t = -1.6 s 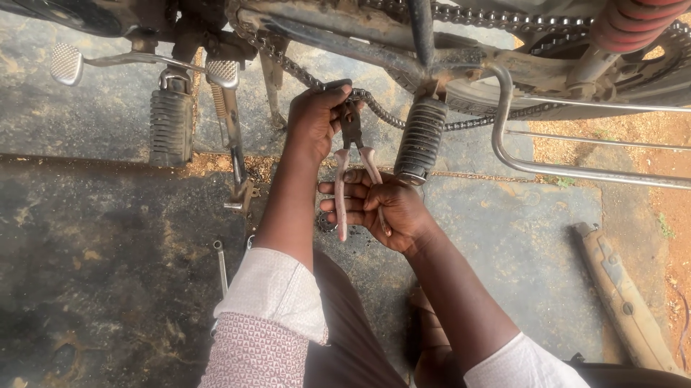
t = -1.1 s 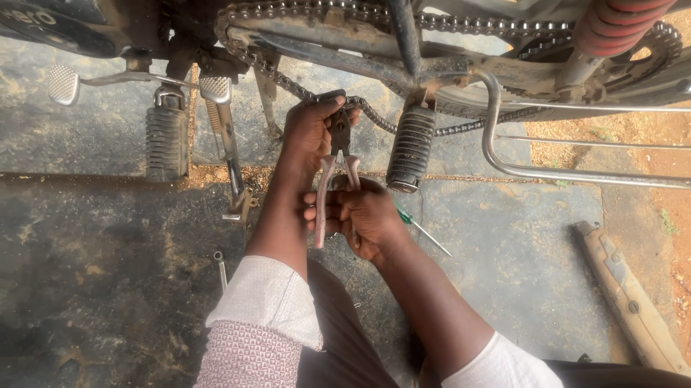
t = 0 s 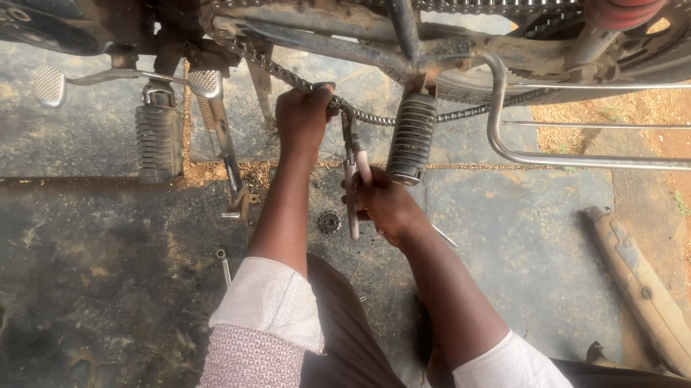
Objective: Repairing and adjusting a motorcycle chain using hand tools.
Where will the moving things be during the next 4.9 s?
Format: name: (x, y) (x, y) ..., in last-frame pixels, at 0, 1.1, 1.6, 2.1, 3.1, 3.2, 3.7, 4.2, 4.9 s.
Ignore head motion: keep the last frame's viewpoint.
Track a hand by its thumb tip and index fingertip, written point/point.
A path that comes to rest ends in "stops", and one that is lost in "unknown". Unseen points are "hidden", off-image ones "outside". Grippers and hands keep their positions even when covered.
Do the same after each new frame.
pink-handled pliers: (354, 167) (348, 165) (360, 177) (346, 165) (341, 161) (340, 162) (385, 141) (371, 190) (361, 197)
motorcycle drive chain: (362, 115) (364, 117) (361, 118) (362, 115) (363, 113) (363, 111) (406, 101) (336, 76) (441, 164)
left hand: (328, 89)/(333, 94) (332, 95)/(335, 92) (322, 92)/(324, 84) (326, 93)/(327, 84) (320, 90)/(324, 84) (320, 87)/(323, 81) (383, 76)/(378, 91) (363, 88)/(365, 90) (289, 116)/(269, 105)
right hand: (351, 193)/(345, 181) (353, 189)/(345, 168) (360, 196)/(352, 181) (350, 198)/(338, 171) (340, 196)/(328, 175) (337, 195)/(326, 173) (372, 164)/(371, 163) (363, 205)/(353, 204) (357, 216)/(357, 221)

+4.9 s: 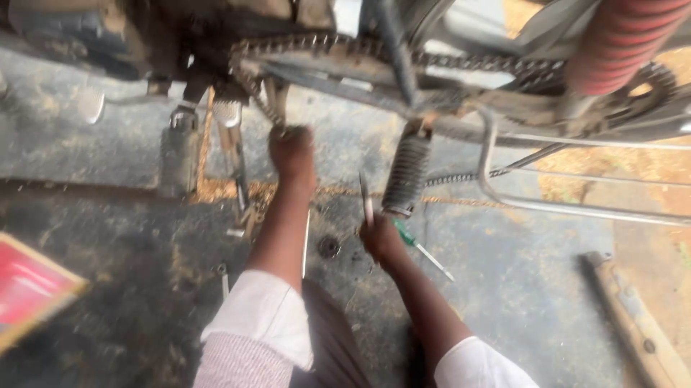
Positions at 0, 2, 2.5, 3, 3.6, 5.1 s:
pink-handled pliers: (367, 207) (403, 215) stops
motorcycle drive chain: (443, 180) (515, 125) stops
motorcycle rear wheel: (561, 81) hidden (530, 53) (505, 34) (521, 34) outside
left hand: (305, 131)/(288, 119) (444, 174)/(414, 156) (444, 169)/(428, 161) (437, 168)/(418, 159) (439, 167)/(420, 161) (539, 42)/(545, 2)

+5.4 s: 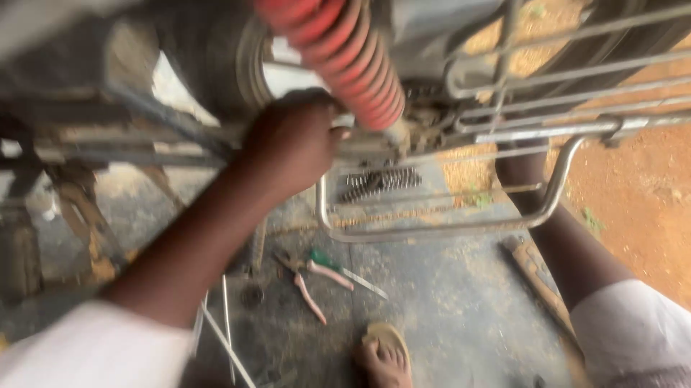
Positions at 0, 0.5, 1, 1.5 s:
motorcycle drive chain: (380, 182) (379, 174) (381, 179) (430, 243)
left hand: (338, 145)/(336, 95) (337, 177)/(337, 133) (310, 156)/(333, 121) (302, 162)/(327, 131)
right hand: (487, 126)/(483, 121) (406, 177)/(406, 158) (399, 194)/(403, 166) (427, 256)/(436, 255)

